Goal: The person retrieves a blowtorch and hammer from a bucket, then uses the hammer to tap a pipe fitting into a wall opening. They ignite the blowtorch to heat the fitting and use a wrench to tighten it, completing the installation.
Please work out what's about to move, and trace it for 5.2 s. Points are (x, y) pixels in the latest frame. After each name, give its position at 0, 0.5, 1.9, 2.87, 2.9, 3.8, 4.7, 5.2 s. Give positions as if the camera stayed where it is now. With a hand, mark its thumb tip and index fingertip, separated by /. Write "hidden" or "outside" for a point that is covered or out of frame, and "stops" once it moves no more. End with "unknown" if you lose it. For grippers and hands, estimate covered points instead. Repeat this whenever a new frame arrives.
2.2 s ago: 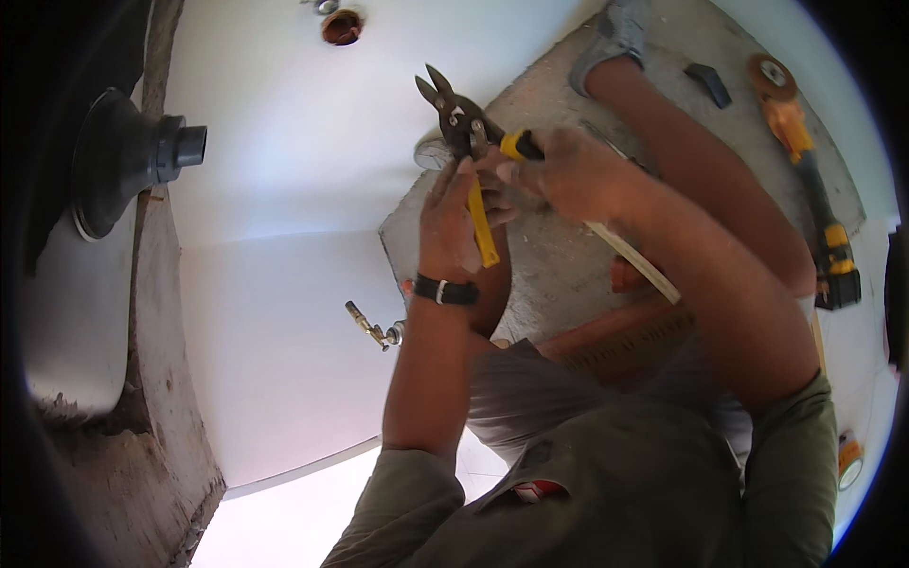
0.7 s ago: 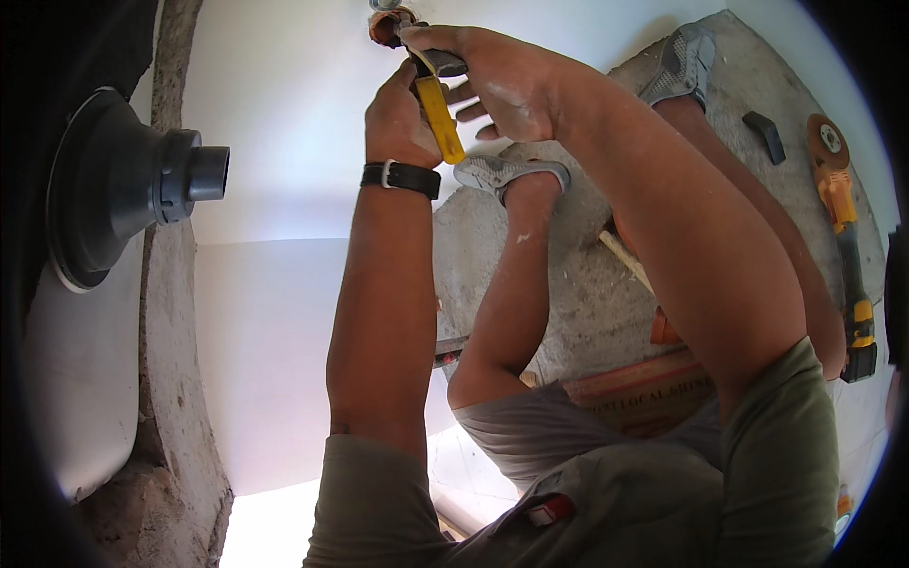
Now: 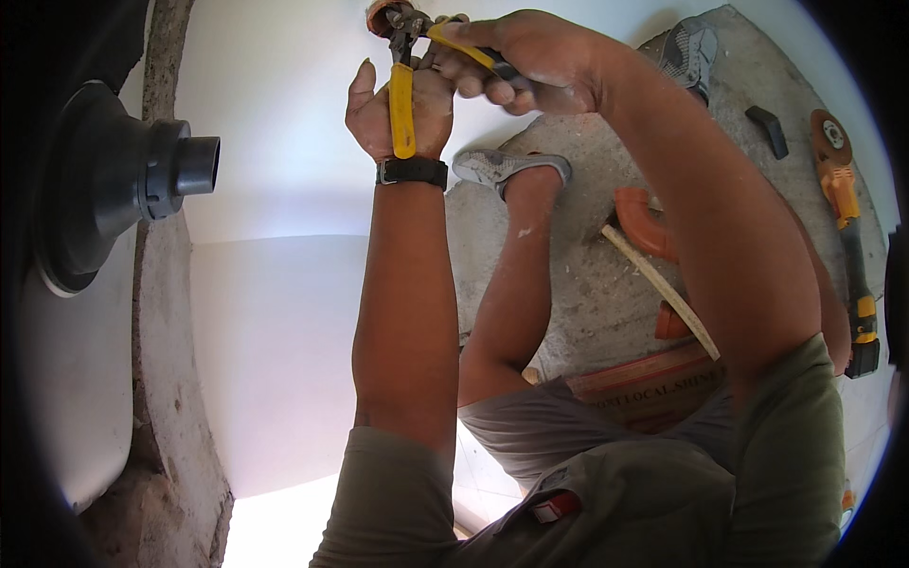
yellow-handled tin snips: (415, 45) (423, 55) (435, 62) (432, 64) (432, 64) (451, 64) (461, 57) (454, 64)
left hand: (362, 67)/(420, 34) (413, 26)/(417, 34) (422, 37)/(436, 42) (428, 37)/(451, 49) (422, 40)/(458, 47) (441, 20)/(441, 37) (465, 35)/(447, 47) (435, 42)/(455, 28)
right hand: (448, 38)/(452, 81) (413, 111)/(418, 105) (452, 120)/(482, 79) (493, 54)/(443, 96) (495, 55)/(443, 96) (457, 122)/(455, 91) (517, 43)/(477, 77) (527, 64)/(499, 95)

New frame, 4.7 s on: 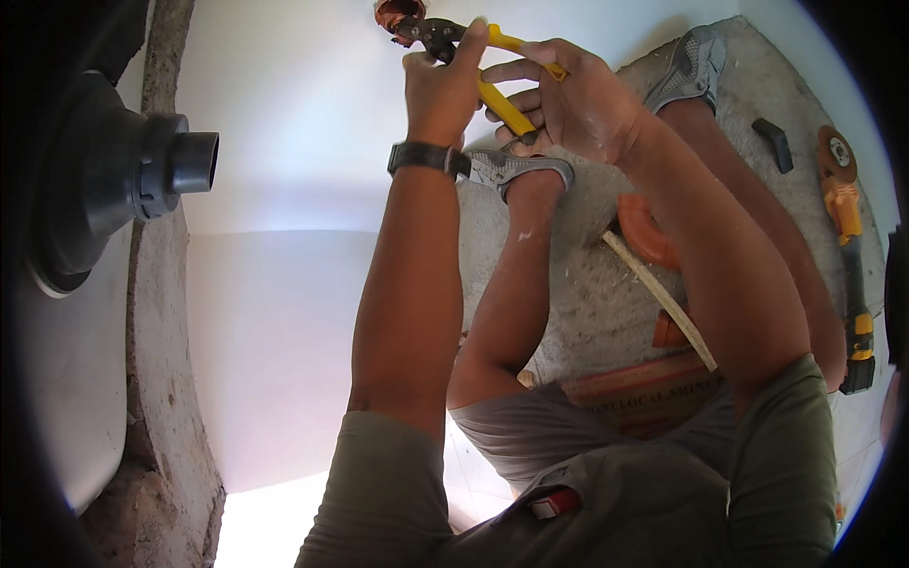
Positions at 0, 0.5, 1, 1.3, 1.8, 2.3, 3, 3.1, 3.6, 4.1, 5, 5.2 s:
yellow-handled tin snips: (470, 55) (463, 61) (471, 65) (483, 62) (482, 63) (523, 195) (585, 306) (587, 314) (583, 312) (594, 308) (577, 398) (606, 361)
torn orange pipe fragment: (398, 21) (397, 21) (399, 17) (396, 15) (424, 15) (480, 130) (557, 231) (566, 228) (570, 238) (588, 228) (425, 267) (445, 232)
left hand: (475, 33)/(456, 45) (444, 39)/(465, 25) (460, 32)/(463, 39) (466, 23)/(464, 35) (464, 35)/(480, 49) (549, 185)/(530, 182) (590, 274)/(592, 275) (592, 287)/(597, 292) (598, 321)/(584, 328) (596, 317)/(592, 316) (437, 272)/(442, 249) (476, 252)/(470, 233)
right hand: (529, 44)/(485, 76) (538, 66)/(507, 96) (478, 115)/(509, 82) (493, 99)/(498, 89) (549, 71)/(499, 101) (562, 298)/(546, 278) (613, 355)/(622, 338) (612, 358)/(618, 344) (604, 365)/(618, 363) (609, 366)/(616, 359) (603, 478)/(606, 444) (623, 439)/(625, 396)

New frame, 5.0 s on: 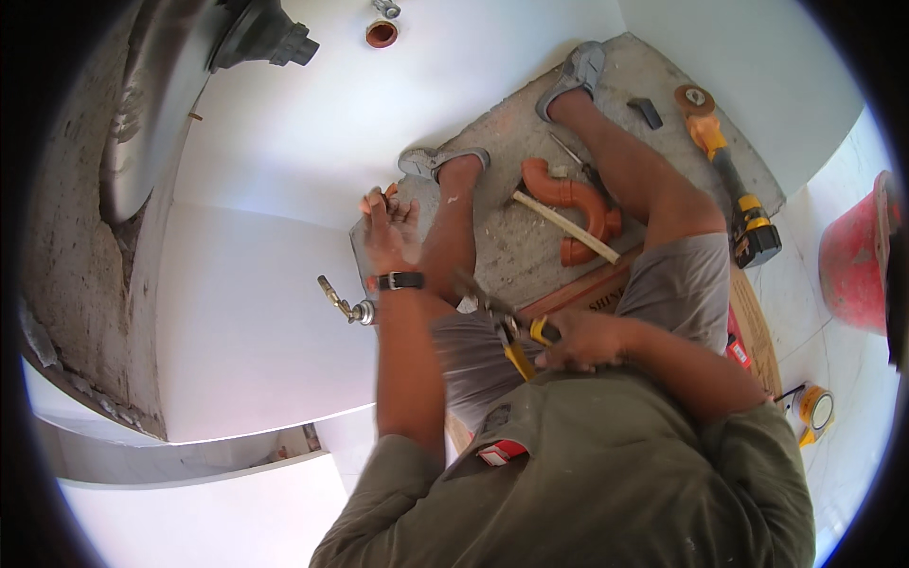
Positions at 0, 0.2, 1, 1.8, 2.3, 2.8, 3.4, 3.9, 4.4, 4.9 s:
yellow-handled tin snips: (507, 322) (525, 281) (826, 188) (783, 483) (783, 483) (783, 483) (783, 483) (783, 483) (783, 483) hidden
torn orange pipe fragment: (378, 200) (392, 186) (540, 139) stops
red plastic bucket: (856, 258) (856, 258) (856, 258) (871, 249) (851, 319) (831, 299) (839, 289) (855, 261) (815, 267) (815, 267)
short straight orange pipe: hidden hidden hidden hidden hidden hidden hidden hidden (870, 312) (849, 124)
left hand: (388, 195)/(392, 185) (415, 192)/(411, 184) (466, 191)/(456, 180) (491, 265)/(488, 245) (636, 234)/(629, 188) (796, 327)/(809, 276) (853, 226)/(833, 215) (846, 272)/(863, 207) (682, 261)/(680, 212) (625, 233)/(623, 194)
right hand: (541, 356)/(538, 338) (549, 317)/(545, 295) (814, 261)/(813, 239) (886, 250)/(884, 250) (817, 329)/(823, 311) (817, 323)/(831, 286) (840, 255)/(839, 234) unknown

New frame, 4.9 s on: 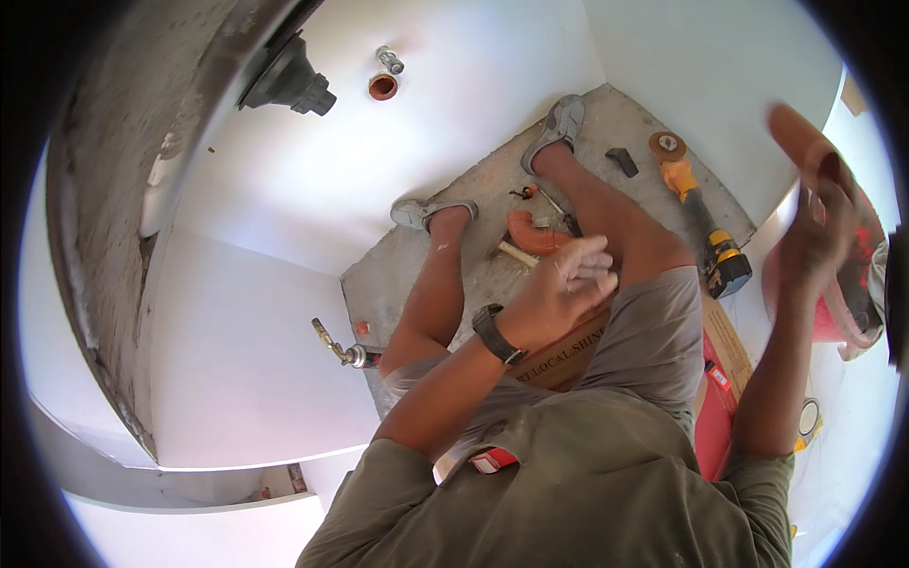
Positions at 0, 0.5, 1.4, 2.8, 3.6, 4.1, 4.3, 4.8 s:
short straight orange pipe: (805, 146) (399, 148) (384, 108) (387, 101) stops
hammer with pale wooden handle: (520, 256) (520, 256) (520, 256) (520, 256) (520, 256) (504, 234) (474, 168) (425, 140)
left hand: (602, 275)/(600, 241) (406, 136)/(401, 140) (385, 86)/(372, 96) (394, 91)/(385, 97) (386, 100)/(383, 98) (385, 91)/(392, 96) (374, 86)/(388, 93) (378, 84)/(391, 93)
right hand: (787, 181)/(799, 175) (499, 246)/(502, 239) (525, 284)/(526, 273) (529, 298)/(531, 286) (573, 261)/(574, 263) (534, 257)/(537, 253) (494, 195)/(499, 197) (450, 148)/(456, 146)

